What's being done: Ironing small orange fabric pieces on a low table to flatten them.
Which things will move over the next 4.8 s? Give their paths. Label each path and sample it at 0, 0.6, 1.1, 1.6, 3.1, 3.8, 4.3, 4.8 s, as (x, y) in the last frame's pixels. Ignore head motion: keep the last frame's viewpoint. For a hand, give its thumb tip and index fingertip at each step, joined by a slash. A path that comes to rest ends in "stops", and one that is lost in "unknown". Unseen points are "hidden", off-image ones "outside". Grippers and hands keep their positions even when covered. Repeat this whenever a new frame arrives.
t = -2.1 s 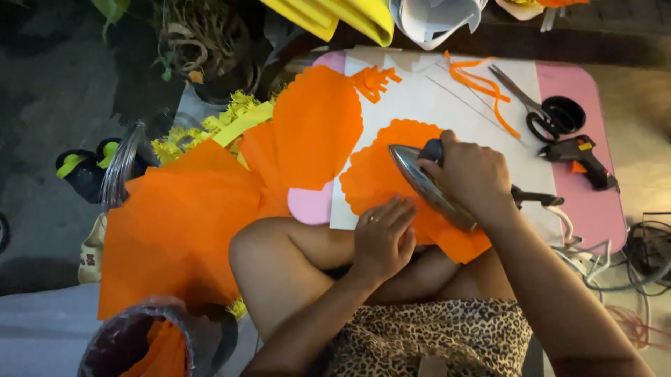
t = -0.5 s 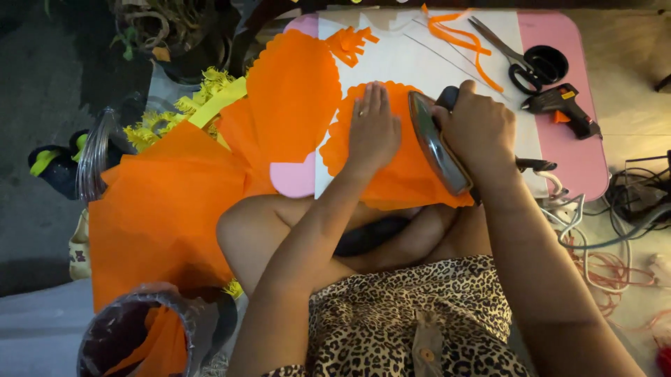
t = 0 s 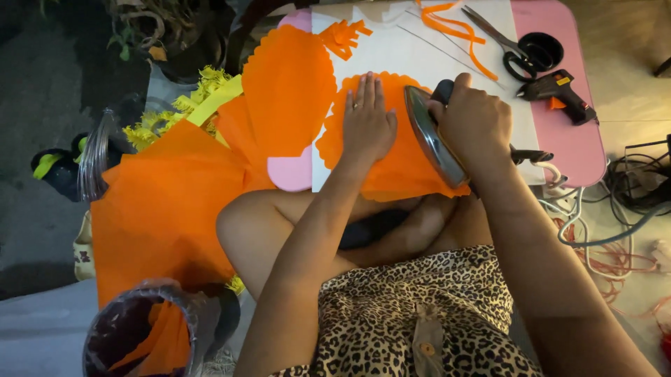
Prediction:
steel clothes iron with dark handle: (442, 135) (462, 151) (467, 130) (428, 135) (440, 125) (464, 166) (525, 117) (535, 104)
fanned stack of scalloped orange fabric petals: (390, 141) (389, 139) (391, 142) (382, 144) (391, 140) (388, 141) (398, 138) (411, 139)
left hand: (391, 109)/(378, 82) (391, 111)/(371, 80) (380, 101)/(370, 75) (372, 98)/(363, 72) (374, 112)/(365, 83) (378, 120)/(364, 90) (397, 121)/(378, 80) (408, 133)/(411, 112)
right hand: (433, 107)/(464, 100) (451, 121)/(491, 120) (461, 98)/(502, 94) (414, 110)/(444, 101) (424, 100)/(456, 80) (454, 152)/(481, 137) (534, 96)/(565, 84) (544, 83)/(582, 77)

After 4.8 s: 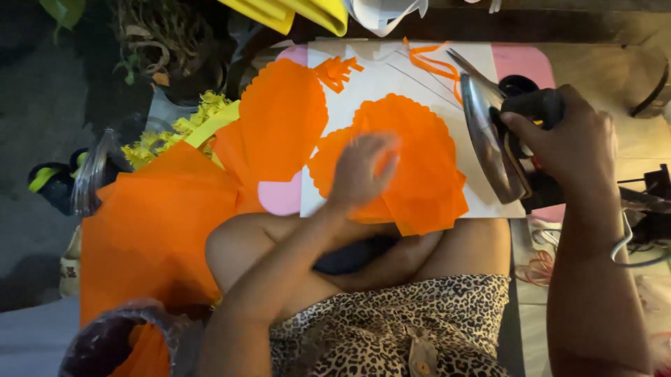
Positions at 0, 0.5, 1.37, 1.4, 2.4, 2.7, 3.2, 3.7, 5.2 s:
steel clothes iron with dark handle: (505, 138) (412, 156) (408, 115) (409, 114) (401, 154) (398, 145) (396, 132) (396, 119) (447, 157)
fanned stack of scalloped orange fabric petals: (396, 165) (374, 172) (374, 167) (374, 168) (368, 174) (368, 172) (369, 172) (371, 170) (392, 168)
left hand: (394, 160)/(396, 141) (416, 241)/(412, 203) (410, 240)/(407, 203) (409, 240)/(406, 203) (409, 240)/(410, 203) (409, 241)/(409, 203) (407, 240)/(405, 203) (407, 241)/(405, 204) (401, 128)/(397, 105)
right hand: (512, 121)/(544, 116) (396, 142)/(419, 126) (393, 96)/(423, 80) (392, 95)/(424, 78) (389, 149)/(411, 127) (385, 135)/(410, 113) (380, 118)/(411, 100) (384, 103)/(410, 86) (444, 129)/(463, 119)

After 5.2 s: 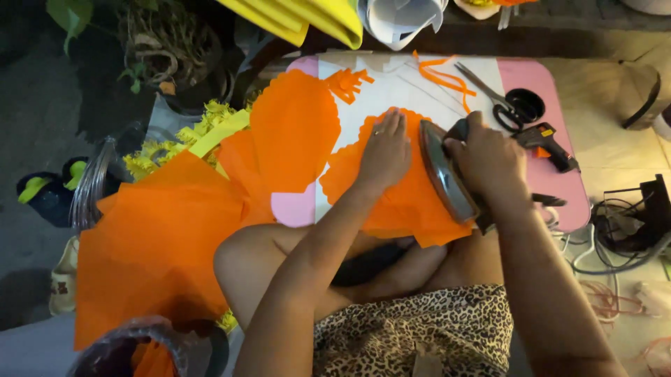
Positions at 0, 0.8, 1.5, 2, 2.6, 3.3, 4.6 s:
steel clothes iron with dark handle: (455, 170) (467, 182) (412, 177) (408, 176) (405, 192) (409, 218) (413, 171)
fanned stack of scalloped orange fabric petals: (402, 181) (404, 181) (385, 184) (385, 185) (389, 184) (395, 178) (390, 183)
left hand: (408, 140)/(403, 116) (407, 147)/(399, 118) (395, 68)/(400, 81) (394, 121)/(398, 120) (395, 124)/(399, 120) (395, 125)/(399, 120) (389, 116)/(391, 110)
right hand: (452, 142)/(470, 132) (463, 157)/(490, 141) (398, 157)/(426, 144) (389, 156)/(418, 148) (391, 177)/(417, 167) (400, 227)/(414, 201) (397, 153)/(424, 142)

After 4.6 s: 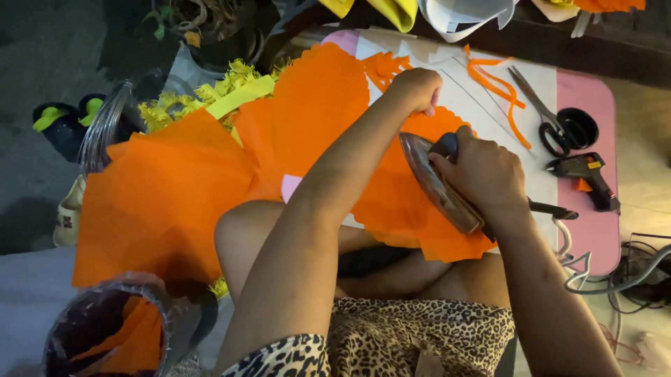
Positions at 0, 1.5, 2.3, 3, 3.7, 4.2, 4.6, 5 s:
steel clothes iron with dark handle: (448, 180) (575, 214) (512, 192) (446, 185) (455, 188) (475, 193) (494, 199) (463, 185)
fanned stack of scalloped orange fabric petals: (416, 186) (433, 186) (429, 192) (416, 188) stops
left hand: (427, 114)/(431, 108) (437, 117)/(437, 106) (367, 151)/(358, 133) (400, 179)/(389, 144) stops
right hand: (436, 158)/(466, 151) (591, 195)/(630, 203) (511, 167)/(540, 166) (441, 162)/(468, 158) (451, 160)/(485, 162) (473, 164)/(509, 167) (492, 171)/(529, 175) (461, 162)/(490, 156)

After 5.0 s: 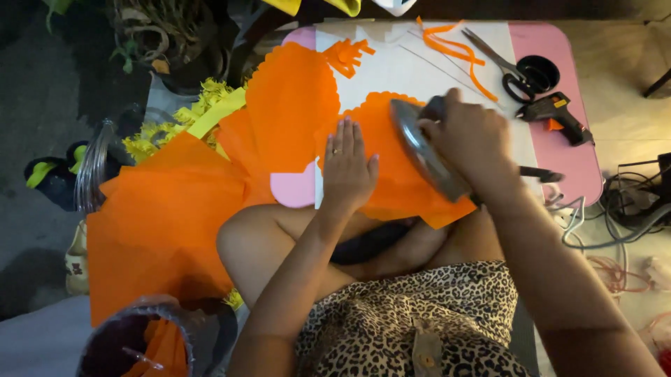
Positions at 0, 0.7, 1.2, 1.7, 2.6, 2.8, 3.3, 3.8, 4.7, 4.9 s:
steel clothes iron with dark handle: (436, 148) (425, 158) (453, 161) (418, 151) (459, 160) (474, 165) (581, 111) (547, 112) (430, 151) (437, 151)
left hand: (375, 156)/(356, 126) (371, 157)/(354, 126) (369, 157)/(349, 126) (371, 156)/(353, 127) (369, 158)/(351, 127) (371, 158)/(350, 128) (441, 182)/(445, 144) (421, 142)/(405, 109) (381, 160)/(362, 127) (381, 159)/(363, 128)
right hand: (428, 126)/(456, 114) (414, 136)/(442, 127) (444, 137)/(476, 134) (406, 127)/(431, 116) (450, 140)/(485, 133) (465, 142)/(498, 137) (605, 94)/(630, 81) (563, 97)/(606, 96) (419, 125)/(452, 119) (427, 124)/(461, 120)

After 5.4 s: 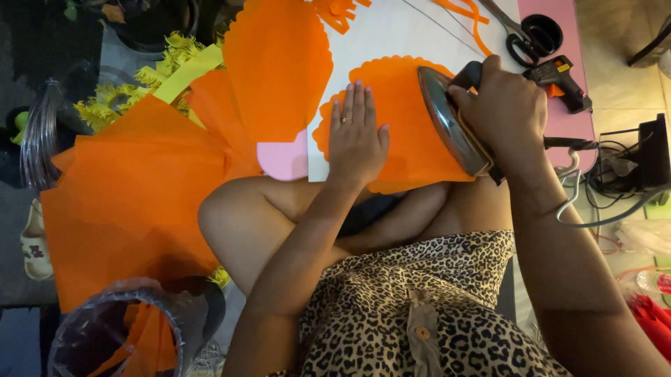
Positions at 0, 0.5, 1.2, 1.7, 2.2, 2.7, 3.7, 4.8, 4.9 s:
steel clothes iron with dark handle: (463, 118) (473, 119) (486, 118) (494, 119) (496, 120) (500, 113) (436, 120) (444, 120) (444, 120)
right hand: (454, 89)/(491, 85) (467, 90)/(502, 85) (480, 88)/(524, 79) (489, 90)/(529, 83) (494, 91)/(532, 86) (496, 85)/(530, 80) (425, 90)/(462, 82) (425, 82)/(474, 89) (426, 82)/(476, 87)

